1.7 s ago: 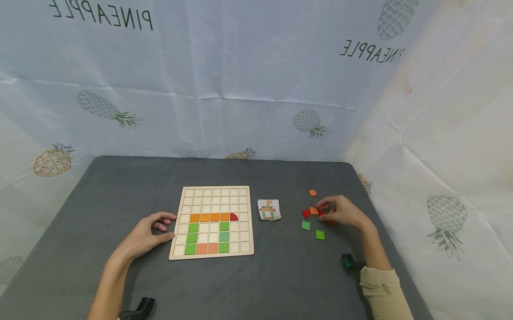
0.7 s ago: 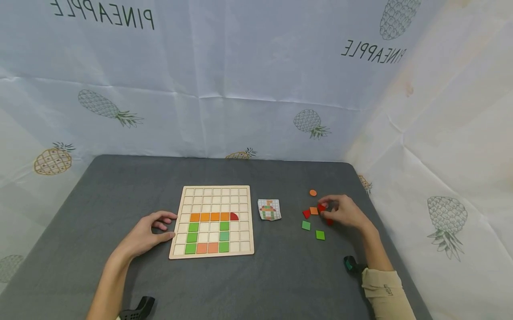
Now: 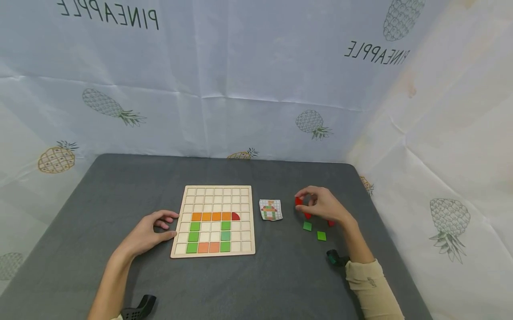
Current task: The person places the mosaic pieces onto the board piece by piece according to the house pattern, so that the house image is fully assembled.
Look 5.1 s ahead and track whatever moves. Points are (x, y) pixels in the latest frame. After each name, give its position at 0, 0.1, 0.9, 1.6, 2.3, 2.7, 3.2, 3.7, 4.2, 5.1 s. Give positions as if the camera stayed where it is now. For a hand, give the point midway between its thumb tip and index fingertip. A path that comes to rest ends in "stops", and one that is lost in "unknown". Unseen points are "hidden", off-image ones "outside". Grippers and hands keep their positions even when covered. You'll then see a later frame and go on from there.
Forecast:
red quarter-circle tile: (299, 201) (292, 199) (245, 199) (207, 209) (194, 214) (194, 217) (188, 217) stops
right hand: (297, 205) (290, 204) (242, 203) (202, 214) (189, 219) (191, 218) (188, 219) (186, 218) (194, 211) (235, 198)

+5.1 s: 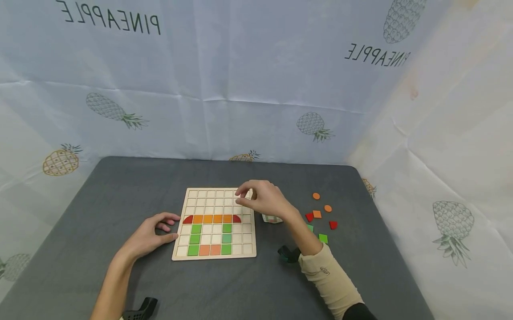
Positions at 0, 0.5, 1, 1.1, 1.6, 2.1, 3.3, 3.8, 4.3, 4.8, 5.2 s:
red quarter-circle tile: (333, 225) (333, 225) (333, 225) (333, 225) (333, 225) (333, 224) (316, 211) (288, 202) (261, 198) (231, 208) (216, 215)
right hand: (236, 201) (268, 201) (305, 210) (314, 213) (331, 224) (333, 230) (314, 216) (286, 206) (257, 203) (228, 214) (212, 221)

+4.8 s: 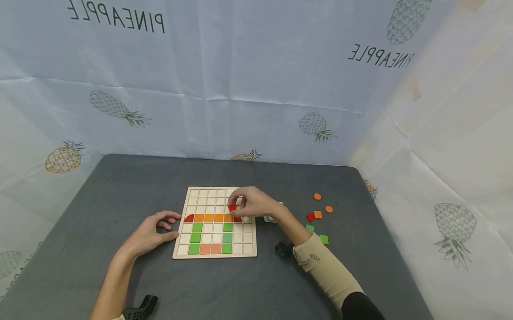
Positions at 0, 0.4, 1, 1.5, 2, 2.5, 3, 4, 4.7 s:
red quarter-circle tile: (232, 207) (217, 214) (211, 213) (209, 212) (204, 215) (200, 212) stops
right hand: (229, 213) (213, 220) (208, 217) (204, 215) (203, 216) (196, 214) (199, 211) (206, 204) (234, 200)

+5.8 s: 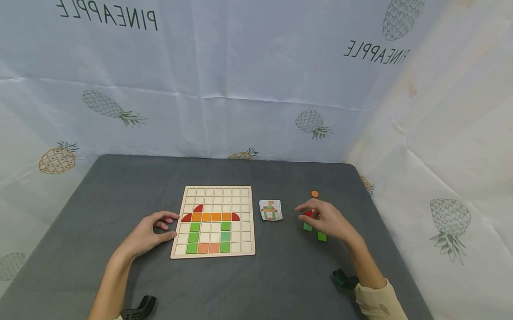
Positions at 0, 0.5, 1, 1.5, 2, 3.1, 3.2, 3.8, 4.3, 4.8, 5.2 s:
mint green square tile: (307, 227) (307, 227) (308, 228) (301, 213) (278, 203) (222, 203) (217, 204) (207, 208) stops
right hand: (300, 218) (306, 231) (307, 231) (300, 218) (276, 208) (218, 207) (213, 208) (202, 210) (206, 209) (225, 203) (253, 200)

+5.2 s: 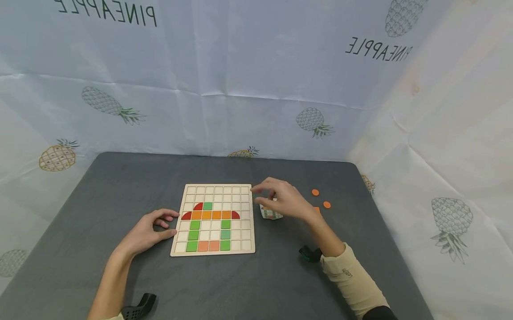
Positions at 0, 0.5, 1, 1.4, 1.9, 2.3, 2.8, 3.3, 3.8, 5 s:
bright green square tile: (322, 236) (322, 236) (322, 236) (322, 236) (322, 236) (321, 235) (321, 235) (315, 229) (292, 217) (222, 202)
right hand: (253, 199) (283, 207) (305, 222) (318, 235) (320, 239) (321, 236) (321, 238) (316, 234) (292, 221) (218, 207)

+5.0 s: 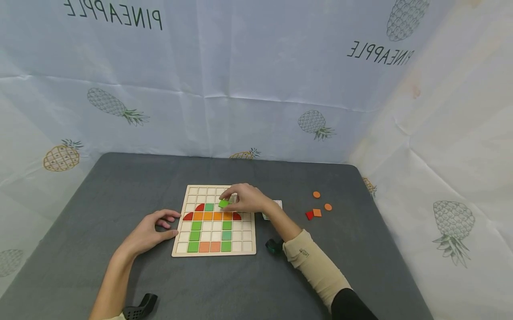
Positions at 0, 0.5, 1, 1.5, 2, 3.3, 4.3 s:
right hand: (220, 208) (214, 209) (217, 206) (239, 194) (263, 195) (309, 219) (304, 219)

